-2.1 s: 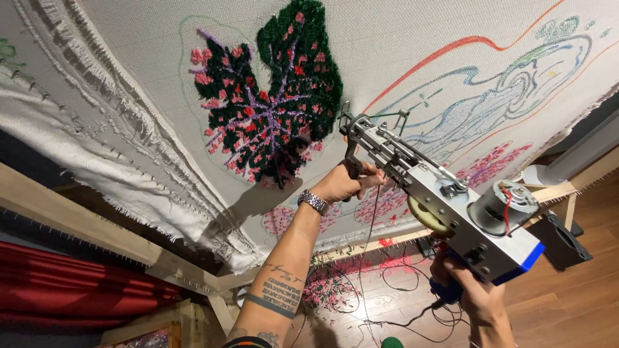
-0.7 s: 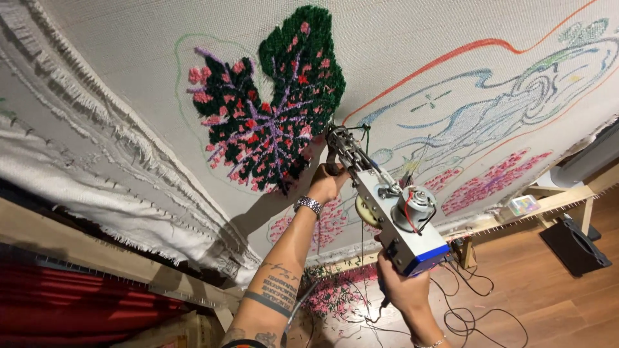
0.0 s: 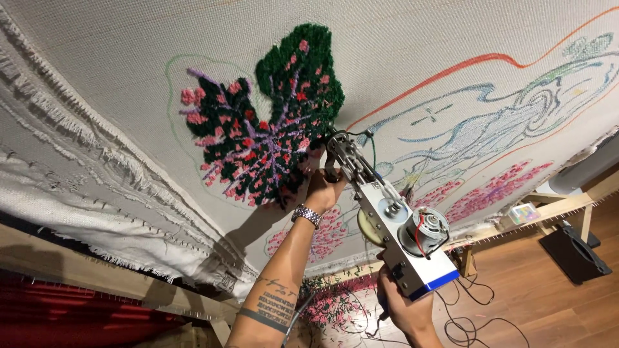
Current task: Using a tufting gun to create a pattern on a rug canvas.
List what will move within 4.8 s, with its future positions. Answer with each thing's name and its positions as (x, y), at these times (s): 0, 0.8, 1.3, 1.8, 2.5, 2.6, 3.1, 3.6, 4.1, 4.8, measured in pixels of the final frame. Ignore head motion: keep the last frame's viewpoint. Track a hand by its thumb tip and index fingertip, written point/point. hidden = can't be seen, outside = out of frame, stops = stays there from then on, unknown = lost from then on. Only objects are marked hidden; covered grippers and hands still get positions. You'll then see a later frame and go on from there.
silver and blue tufting gun: (397, 219) (415, 221) (463, 243) (446, 252) (417, 230) (407, 226) (394, 223) (397, 218) (404, 221) (429, 233)
left hand: (348, 179)/(339, 178) (361, 182)/(358, 184) (396, 209)/(396, 214) (387, 225)/(386, 225) (374, 203)/(365, 203) (366, 194)/(357, 195) (338, 192)/(356, 179) (350, 182)/(351, 176) (355, 183)/(349, 177) (374, 199)/(367, 198)
right hand: (383, 278)/(384, 264) (410, 287)/(408, 279) (463, 319)/(461, 299) (449, 324)/(446, 307) (417, 292)/(416, 284) (399, 285)/(400, 278) (380, 279)/(380, 265) (387, 278)/(387, 265) (389, 281)/(388, 267) (424, 305)/(423, 295)

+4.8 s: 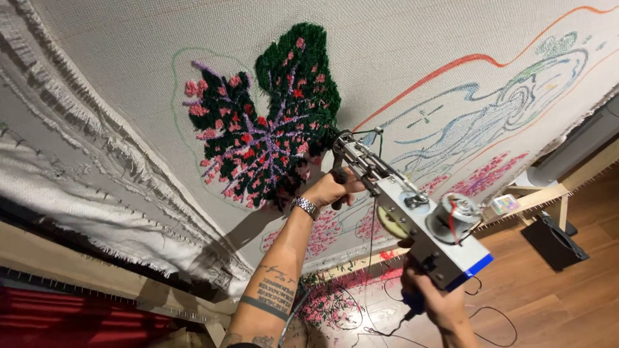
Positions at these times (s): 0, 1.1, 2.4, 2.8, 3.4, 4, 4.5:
silver and blue tufting gun: (416, 214) (422, 228) (375, 212) (380, 213) (383, 211) (383, 209) (386, 207)
left hand: (364, 186)/(358, 186) (376, 214)/(370, 217) (337, 177)/(335, 177) (340, 177)/(334, 175) (341, 174)/(335, 171) (330, 176)/(336, 170) (342, 164)/(335, 162)
right hand: (415, 278)/(413, 270) (428, 289)/(422, 269) (371, 265)/(372, 255) (371, 264)/(372, 250) (374, 264)/(373, 251) (374, 264)/(373, 258) (377, 262)/(375, 247)

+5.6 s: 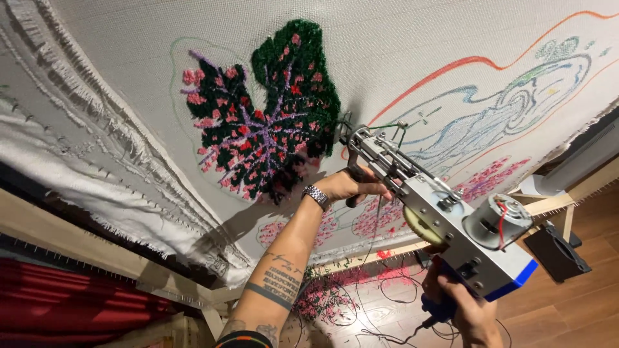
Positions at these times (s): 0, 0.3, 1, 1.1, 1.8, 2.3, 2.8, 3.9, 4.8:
silver and blue tufting gun: (444, 214) (460, 222) (463, 235) (471, 235) (478, 240) (472, 244) stops
left hand: (383, 189)/(387, 189) (393, 191)/(393, 194) (362, 179)/(358, 168) (349, 147)/(340, 140) (325, 116)/(319, 113) (331, 117)/(329, 112) (340, 124)/(332, 112) (335, 149)/(323, 146) (329, 159)/(322, 156)
right hand: (443, 280)/(437, 258) (458, 293)/(444, 269) (465, 308)/(460, 290) (470, 309)/(463, 282) (474, 316)/(469, 286) (471, 319)/(465, 286) stops

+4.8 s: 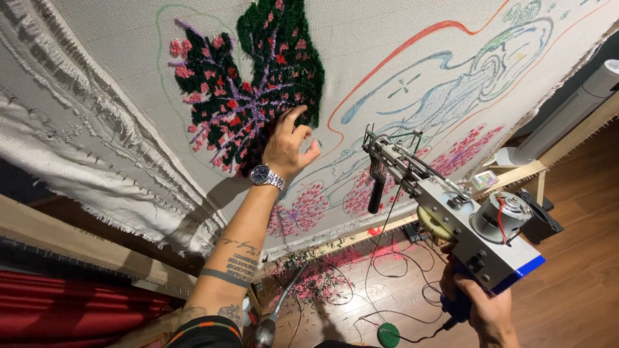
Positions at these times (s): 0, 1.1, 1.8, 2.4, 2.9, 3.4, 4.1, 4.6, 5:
left hand: (313, 140)/(306, 137) (310, 130)/(305, 128) (312, 131)/(306, 130) (312, 133)/(306, 133) (315, 128)/(311, 125) (318, 125)/(314, 119) (322, 139)/(321, 131) (319, 138)/(320, 128) (323, 162)/(314, 162)

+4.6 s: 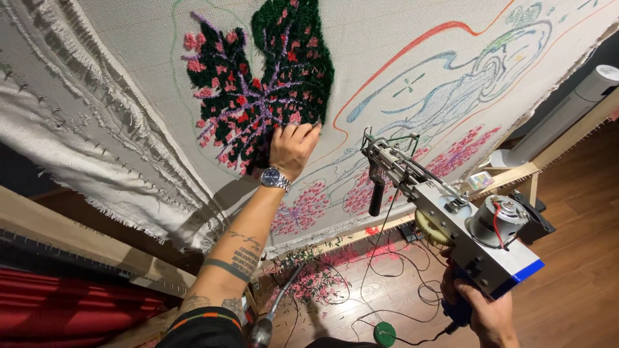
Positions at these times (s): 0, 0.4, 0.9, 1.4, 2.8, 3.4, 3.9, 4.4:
silver and blue tufting gun: (451, 214) (446, 216) (442, 218) (448, 218) (431, 194) (401, 182) (371, 182) (362, 179)
left hand: (318, 138)/(318, 127) (321, 162)/(312, 162) (311, 140)/(304, 138) (340, 170)/(335, 172) (371, 177)/(372, 178) (355, 163)/(350, 162) (303, 163)/(308, 154) (300, 145)/(282, 138)
right hand: (457, 288)/(451, 257) (457, 290)/(452, 260) (455, 291)/(449, 262) (462, 290)/(450, 259) (449, 260)/(440, 239) (407, 243)/(406, 226) (361, 228)/(362, 216) (351, 231)/(351, 221)

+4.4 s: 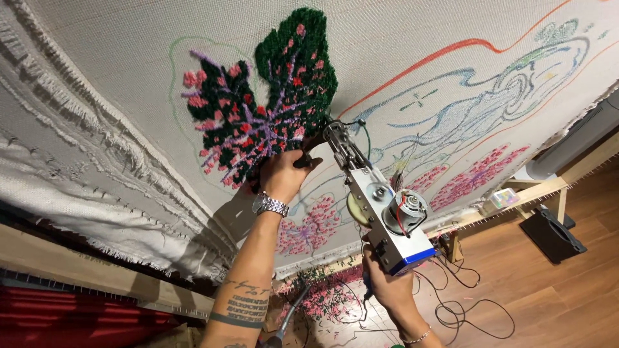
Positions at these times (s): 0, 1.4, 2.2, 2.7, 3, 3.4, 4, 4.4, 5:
silver and blue tufting gun: (379, 200) (383, 201) (426, 221) (451, 230) (435, 224) (426, 216) (393, 202) (379, 201) (391, 200)
left hand: (317, 163)/(299, 155) (322, 152)/(302, 157) (375, 195)/(372, 187) (388, 203)/(391, 204) (385, 210)/(386, 210) (379, 203)/(379, 201) (353, 175)/(341, 180) (340, 164)/(331, 176) (338, 156)/(329, 168)
right hand: (366, 254)/(367, 244) (369, 257)/(371, 243) (423, 283)/(425, 277) (447, 296)/(450, 286) (438, 293)/(441, 281) (426, 278)/(427, 266) (396, 260)/(402, 242) (384, 256)/(387, 242) (383, 262)/(387, 248)

